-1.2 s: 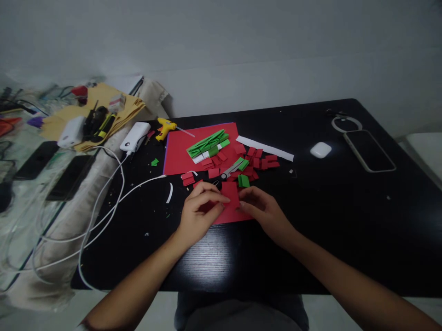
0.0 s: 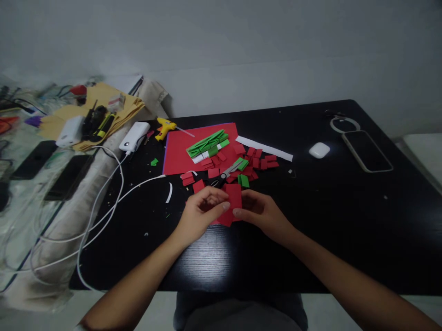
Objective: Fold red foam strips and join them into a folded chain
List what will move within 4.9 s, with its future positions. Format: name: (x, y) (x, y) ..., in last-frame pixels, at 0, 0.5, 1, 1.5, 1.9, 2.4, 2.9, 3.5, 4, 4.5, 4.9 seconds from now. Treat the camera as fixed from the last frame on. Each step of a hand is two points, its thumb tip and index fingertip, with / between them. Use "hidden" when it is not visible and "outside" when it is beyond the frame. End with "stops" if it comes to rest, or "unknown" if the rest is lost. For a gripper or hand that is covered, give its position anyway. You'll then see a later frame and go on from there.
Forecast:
red foam strip: (231, 204) (231, 203) (230, 212) stops
left hand: (230, 203)/(227, 199) (225, 195)/(223, 197) (231, 205)/(225, 205) (228, 206)/(225, 206) (230, 205)/(227, 206) (228, 204)/(225, 206) (228, 206)/(225, 205) (228, 206)/(227, 206) (229, 207)/(228, 207) (228, 208)/(227, 206) (228, 212)/(227, 208)
right hand: (232, 214)/(230, 201) (234, 204)/(230, 200) (234, 200)/(231, 207) (232, 205)/(228, 208) (231, 210)/(230, 209) (232, 208)/(233, 205) (233, 209)/(237, 204) stops

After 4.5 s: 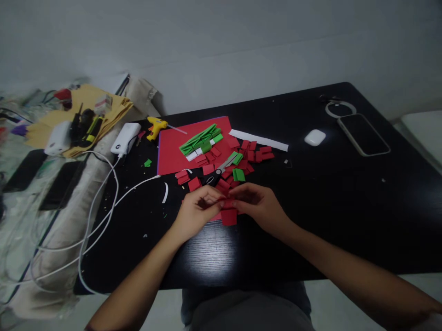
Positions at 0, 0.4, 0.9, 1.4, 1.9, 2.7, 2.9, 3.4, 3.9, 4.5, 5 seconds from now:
right hand: (229, 204)/(229, 196) (232, 205)/(228, 202) (233, 205)/(229, 202) (232, 204)/(227, 201) (231, 203)/(225, 201) (232, 207)/(226, 204) (229, 207)/(228, 202) stops

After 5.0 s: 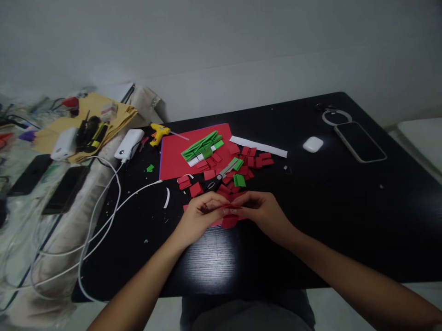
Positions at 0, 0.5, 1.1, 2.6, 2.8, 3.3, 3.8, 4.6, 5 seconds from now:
left hand: (230, 210)/(229, 205) (229, 211)/(230, 206) (231, 211)/(226, 208) (231, 209)/(225, 209) (230, 208)/(223, 208) (230, 208)/(224, 209) (228, 205)/(222, 205) (223, 204)/(226, 203) (224, 206)/(225, 205)

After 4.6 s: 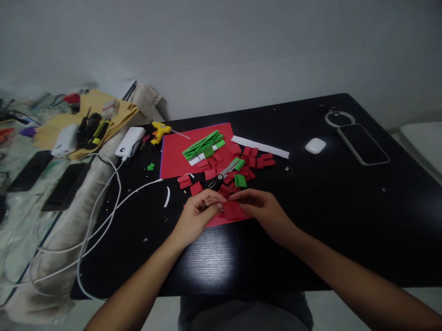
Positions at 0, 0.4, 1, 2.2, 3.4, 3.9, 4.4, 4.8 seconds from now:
red foam strip: (231, 209) (233, 215) (226, 210) (230, 209) (221, 207) (220, 203) (222, 197) (232, 204)
left hand: (224, 204)/(226, 204) (224, 207)/(225, 205) (221, 196)/(225, 198) (227, 203)/(226, 209) (220, 193)/(213, 201) (217, 192)/(212, 196) (216, 194)/(212, 195) (226, 208)/(223, 194)
right hand: (236, 207)/(231, 199) (232, 207)/(230, 199) (232, 212)/(229, 199) (231, 208)/(231, 203) (228, 218)/(225, 211) (228, 221)/(227, 212) (234, 207)/(233, 201) (238, 202)/(236, 198)

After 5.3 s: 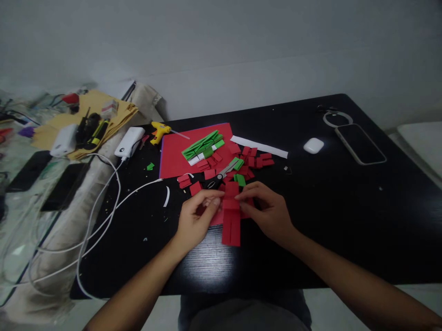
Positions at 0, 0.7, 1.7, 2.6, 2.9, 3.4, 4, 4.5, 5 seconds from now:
red foam strip: (231, 213) (229, 216) (233, 209) (231, 203) (231, 204) (230, 206) (233, 208) (232, 208) (232, 205)
left hand: (219, 200)/(224, 195) (225, 204)/(227, 201) (243, 230)/(233, 200) (224, 206)/(229, 200) (222, 205)/(228, 199) (229, 212)/(230, 203) (222, 207)/(224, 198) stops

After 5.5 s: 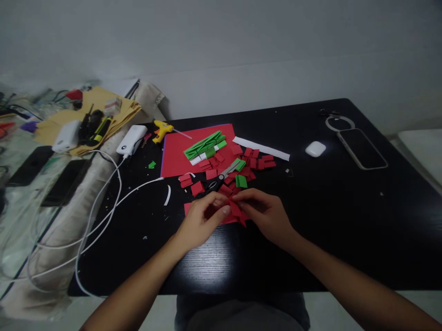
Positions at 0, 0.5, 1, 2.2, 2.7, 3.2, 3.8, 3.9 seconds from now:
red foam strip: (235, 209) (236, 204) (233, 204) (230, 201) (228, 207) (228, 216) (231, 219) (230, 219)
left hand: (228, 207)/(230, 205) (232, 210)/(229, 199) (228, 208)/(228, 195) (224, 206)/(228, 202) (226, 213)/(228, 204) (223, 205)/(232, 199) (227, 209)/(234, 205) (226, 207)/(233, 204)

